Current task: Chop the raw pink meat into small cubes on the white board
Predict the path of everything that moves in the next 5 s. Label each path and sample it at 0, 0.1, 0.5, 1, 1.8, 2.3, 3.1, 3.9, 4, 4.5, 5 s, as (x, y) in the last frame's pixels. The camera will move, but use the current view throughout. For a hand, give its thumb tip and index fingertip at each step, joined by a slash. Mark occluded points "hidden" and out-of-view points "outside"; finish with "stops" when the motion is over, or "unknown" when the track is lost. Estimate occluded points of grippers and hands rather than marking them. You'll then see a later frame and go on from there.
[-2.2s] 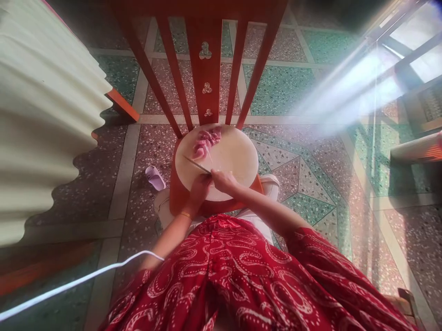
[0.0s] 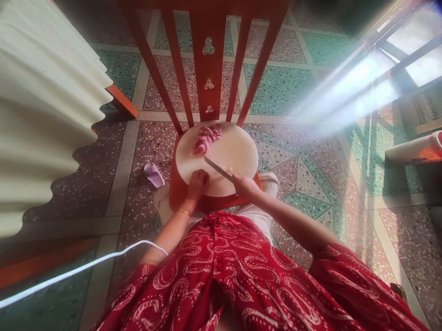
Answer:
kitchen knife: (221, 171) (216, 174) (198, 165) (218, 174) (218, 177) (201, 173) (205, 176) (209, 181) (204, 178) (221, 172) (229, 171)
pale pink meat strip: (208, 178) (210, 179) (209, 179) (208, 179) (205, 178) hidden hidden hidden hidden (201, 181) (201, 172)
right hand: (237, 186)/(233, 179) (233, 187)/(229, 180) (213, 178)/(211, 175) (233, 187)/(229, 181) (234, 188)/(231, 184) (215, 182)/(212, 179) (217, 186)/(214, 181) (223, 193)/(221, 188) (219, 189)/(215, 183) (236, 184)/(231, 175) (239, 182)/(238, 181)

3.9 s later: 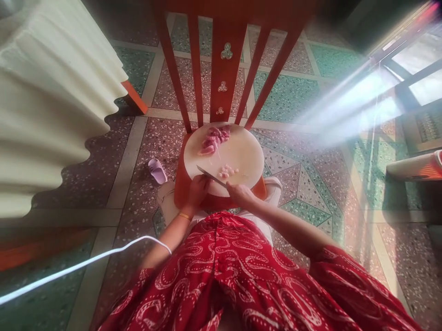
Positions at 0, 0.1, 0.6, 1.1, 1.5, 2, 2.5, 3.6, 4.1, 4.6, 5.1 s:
kitchen knife: (215, 179) (210, 176) (227, 171) (235, 171) (234, 171) (222, 170) (225, 172) (211, 162) (224, 174) (214, 171) (231, 170)
pale pink meat strip: hidden hidden (207, 178) (208, 170) (220, 173) (218, 172) (218, 174) hidden (215, 175) (214, 175) hidden
left hand: (209, 181)/(211, 179) (210, 180)/(211, 179) (209, 180)/(210, 178) (209, 170)/(210, 169) (221, 178)/(224, 174) (221, 175)/(223, 173) (220, 176)/(223, 173) (220, 175)/(222, 174) (214, 182)/(218, 178) (215, 179)/(218, 176) (203, 167)/(205, 163)
right hand: (229, 192)/(227, 187) (225, 188)/(221, 182) (242, 184)/(237, 175) (245, 183)/(243, 182) (246, 187)/(244, 182) (236, 181)/(231, 175) (239, 185)/(235, 179) (226, 174)/(222, 171) (238, 187)/(236, 185) (227, 183)/(224, 178) (246, 185)/(243, 182)

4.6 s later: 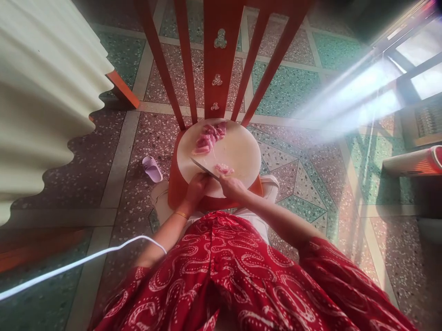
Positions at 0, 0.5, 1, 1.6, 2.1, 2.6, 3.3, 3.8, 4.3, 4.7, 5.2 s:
kitchen knife: (209, 172) (226, 171) (221, 168) (232, 169) (229, 173) (221, 174) (210, 169) (219, 174) (220, 176) (221, 168) (211, 171)
thick pink meat slice: (201, 151) (201, 151) (201, 151) (207, 157) (214, 178) stops
left hand: (209, 180)/(213, 177) (196, 168)/(199, 164) (189, 160)/(194, 157) (206, 163)/(209, 156) (216, 183)/(217, 174) (216, 178)/(220, 174) stops
right hand: (222, 185)/(219, 180) (241, 187)/(239, 183) (234, 180)/(230, 174) (244, 185)/(240, 178) (241, 189)/(240, 187) (236, 188)/(234, 186) (230, 183)/(225, 180) (237, 189)/(234, 185) (237, 189)/(232, 183) (235, 179)/(229, 169) (227, 181)/(223, 179)

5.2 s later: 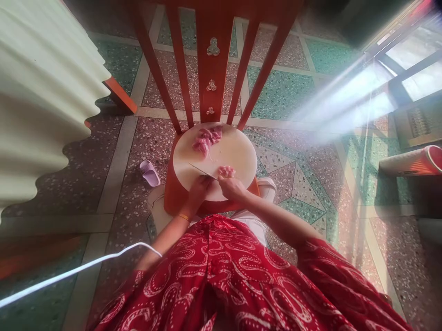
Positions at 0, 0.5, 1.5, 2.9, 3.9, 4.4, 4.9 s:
kitchen knife: (207, 175) (215, 176) (215, 180) (221, 176) (216, 180) (194, 172) (212, 183)
right hand: (223, 185)/(219, 182) (230, 192)/(227, 187) (230, 192)/(227, 187) (237, 192)/(234, 187) (233, 194)/(231, 190) (212, 184)/(208, 181) (229, 195)/(227, 192)

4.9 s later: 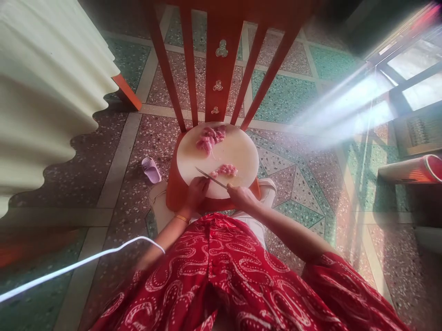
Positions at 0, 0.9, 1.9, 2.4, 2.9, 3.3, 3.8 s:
kitchen knife: (214, 180) (214, 180) (225, 172) (220, 174) (209, 170) (208, 167) (220, 175)
thick pink meat slice: (209, 180) (209, 178) (210, 169) (213, 177) stops
left hand: (209, 183)/(211, 180) (209, 182)/(209, 181) (206, 174)/(210, 169) (215, 177)/(216, 177) stops
right hand: (230, 193)/(229, 190) (230, 193)/(228, 191) (237, 186)/(234, 182) (234, 188)/(232, 187) (227, 184)/(223, 176) (224, 180)/(219, 170) (232, 189)/(229, 183)

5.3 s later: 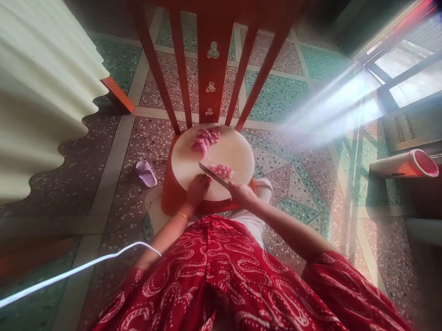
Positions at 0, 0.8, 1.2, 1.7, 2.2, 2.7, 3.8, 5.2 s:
kitchen knife: (216, 177) (218, 174) (206, 175) (213, 177) (198, 172) hidden (197, 167) (229, 178)
right hand: (234, 192)/(229, 185) (233, 189)/(228, 179) (221, 188)/(217, 184) (230, 192)/(224, 179) (215, 183)/(211, 179) unknown

